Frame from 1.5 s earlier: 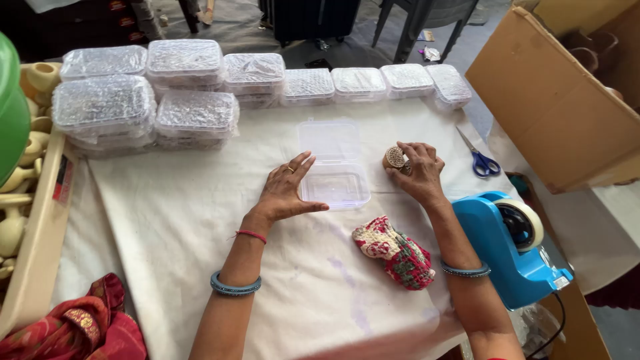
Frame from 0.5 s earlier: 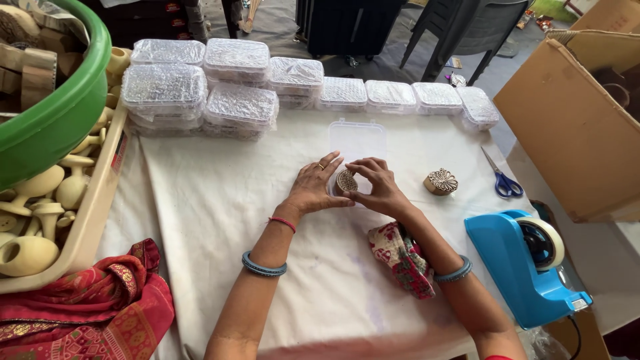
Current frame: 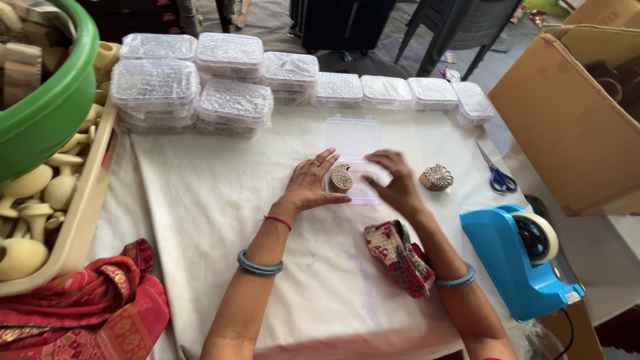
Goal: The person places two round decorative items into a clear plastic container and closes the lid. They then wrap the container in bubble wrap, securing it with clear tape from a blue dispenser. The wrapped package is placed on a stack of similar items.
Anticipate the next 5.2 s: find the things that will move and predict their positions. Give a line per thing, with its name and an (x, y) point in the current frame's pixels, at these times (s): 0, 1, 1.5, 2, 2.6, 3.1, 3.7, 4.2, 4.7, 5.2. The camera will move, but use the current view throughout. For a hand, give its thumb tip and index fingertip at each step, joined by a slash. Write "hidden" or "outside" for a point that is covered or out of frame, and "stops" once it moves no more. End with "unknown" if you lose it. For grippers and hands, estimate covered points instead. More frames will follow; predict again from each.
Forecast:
flower-carved wooden block: (436, 178) (435, 171) (370, 175) (362, 178) (362, 177) (362, 176) (361, 174) (360, 180) stops
left hand: (350, 204)/(337, 154) (347, 206)/(335, 155) (346, 206)/(333, 155) (345, 206)/(333, 154) (345, 205)/(333, 160) (345, 205)/(332, 167) (343, 201)/(320, 133) (337, 173)/(321, 141) (327, 159)/(329, 159) (322, 182)/(326, 167)
right hand: (362, 179)/(366, 159) (421, 181)/(443, 154) (363, 191)/(370, 160) (358, 191)/(365, 165) (358, 189)/(365, 169) (358, 187)/(365, 168) (380, 157)/(385, 142) (406, 146)/(387, 151) (371, 171)/(371, 167) (368, 175)/(370, 169)

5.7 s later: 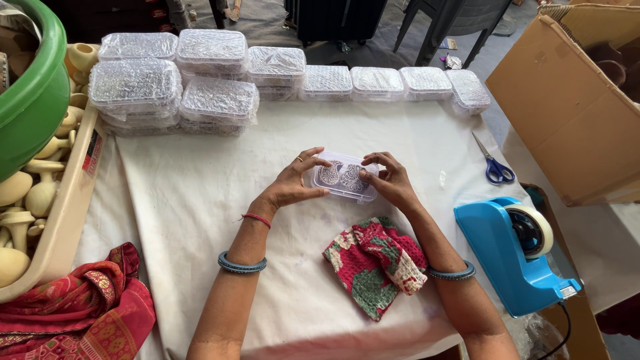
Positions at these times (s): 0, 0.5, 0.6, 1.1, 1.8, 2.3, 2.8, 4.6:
right hand: (360, 173)/(363, 165) (360, 174)/(363, 165) (359, 173)/(362, 165) (359, 174)/(363, 165) (365, 171)/(369, 161) (373, 168)/(375, 165) (372, 166)/(374, 163) unknown

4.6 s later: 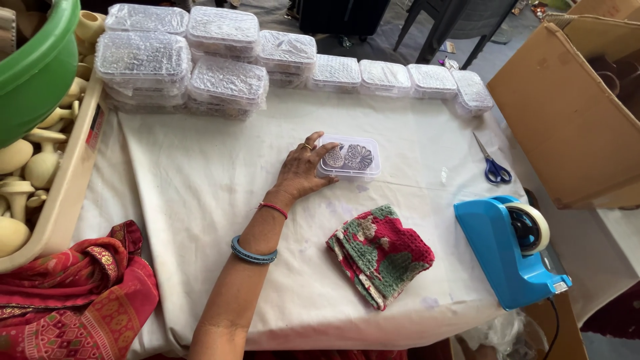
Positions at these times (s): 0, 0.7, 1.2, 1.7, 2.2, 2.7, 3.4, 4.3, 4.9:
bubble wrap sheet: hidden hidden (387, 295) (402, 210) (346, 166) (339, 171) (344, 181) (355, 173) (364, 162)
left hand: (336, 183)/(337, 144) (337, 181)/(339, 143) (335, 177)/(335, 139) (338, 162)/(334, 138) (339, 153)/(328, 139) (312, 161)/(310, 117) (327, 165)/(333, 151) (311, 150)/(307, 145) (328, 163)/(322, 149)

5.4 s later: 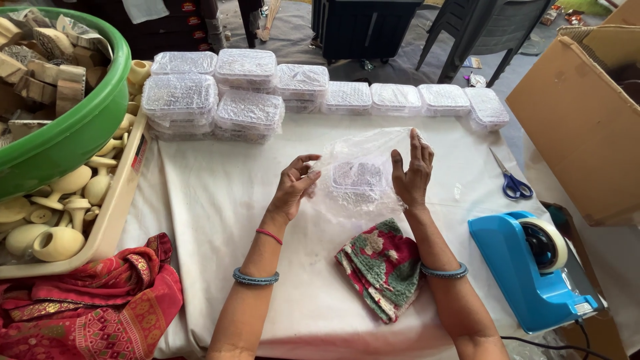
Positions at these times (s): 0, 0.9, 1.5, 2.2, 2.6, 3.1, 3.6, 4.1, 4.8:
bubble wrap sheet: (362, 175) (359, 168) (357, 168) (355, 167) (357, 168) (355, 179) (361, 181) (358, 172) (351, 164)
left hand: (319, 172)/(319, 158) (320, 167)/(310, 147) (319, 164)/(312, 151) (360, 184)/(353, 163) (312, 156)/(317, 152) (326, 159)/(318, 156) (353, 200)/(330, 150) stops
right hand: (392, 151)/(413, 129) (396, 174)/(390, 163) (404, 170)/(401, 167) (386, 176)/(388, 175) (397, 184)/(394, 181) (393, 164)/(400, 151) (421, 161)/(426, 152) (392, 136)/(393, 142) (372, 130)/(372, 131)

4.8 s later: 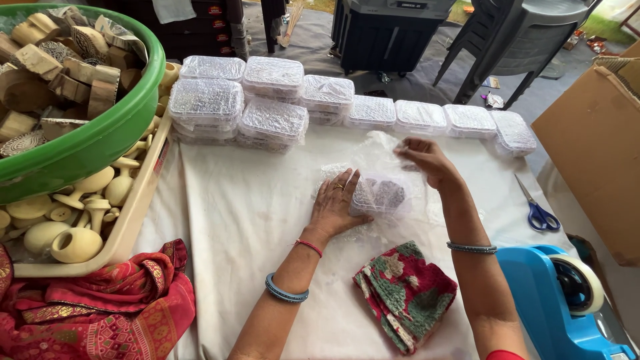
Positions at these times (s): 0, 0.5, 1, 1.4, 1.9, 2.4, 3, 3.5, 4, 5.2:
bubble wrap sheet: (375, 185) (380, 188) (381, 201) (378, 203) (373, 202) (376, 203) (379, 205) (380, 201) (385, 196) (382, 193)
left hand: (372, 222)/(357, 170) (375, 225)/(358, 170) (375, 229)/(357, 169) (373, 233)/(358, 171) (356, 210)/(340, 169) (375, 221)/(361, 166) (372, 202)/(350, 167) (334, 169)/(343, 174) (351, 179)/(337, 162) (366, 192)/(368, 185)
right hand: (397, 151)/(398, 152) (417, 146)/(418, 150) (451, 168)/(456, 154) (378, 186)/(378, 169) (381, 208)/(390, 166) (379, 222)/(395, 163) (397, 197)/(411, 167) (440, 169)/(424, 179) (444, 174)/(446, 168) (417, 186)/(418, 189)

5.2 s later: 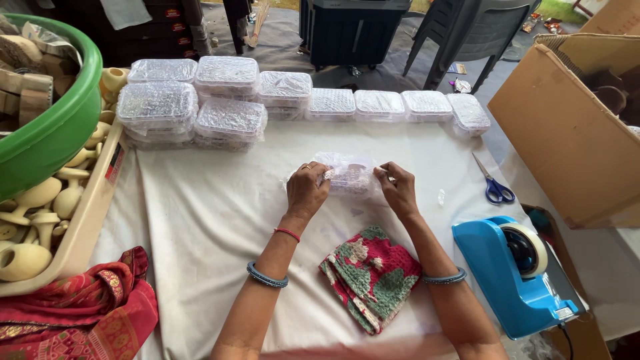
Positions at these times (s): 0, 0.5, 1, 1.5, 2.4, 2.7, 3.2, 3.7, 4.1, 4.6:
bubble wrap sheet: (343, 179) (338, 178) (336, 175) (336, 176) (338, 176) (330, 175) (330, 177) (333, 174) (336, 177) (338, 177)
left hand: (326, 179)/(328, 172) (348, 189)/(348, 185) (364, 210)/(369, 182) (367, 200)/(365, 173) (367, 201)/(364, 173) (365, 202)/(363, 174) (362, 199)/(363, 180) (349, 185)/(351, 176) (341, 179)/(329, 152) (341, 178)/(335, 178)
right hand: (376, 169)/(378, 172) (377, 166)/(378, 172) (377, 166)/(379, 176) (376, 173)/(380, 162) (386, 158)/(386, 157) (357, 161)/(359, 153) (361, 169)/(360, 169) (362, 172)/(359, 170) stops

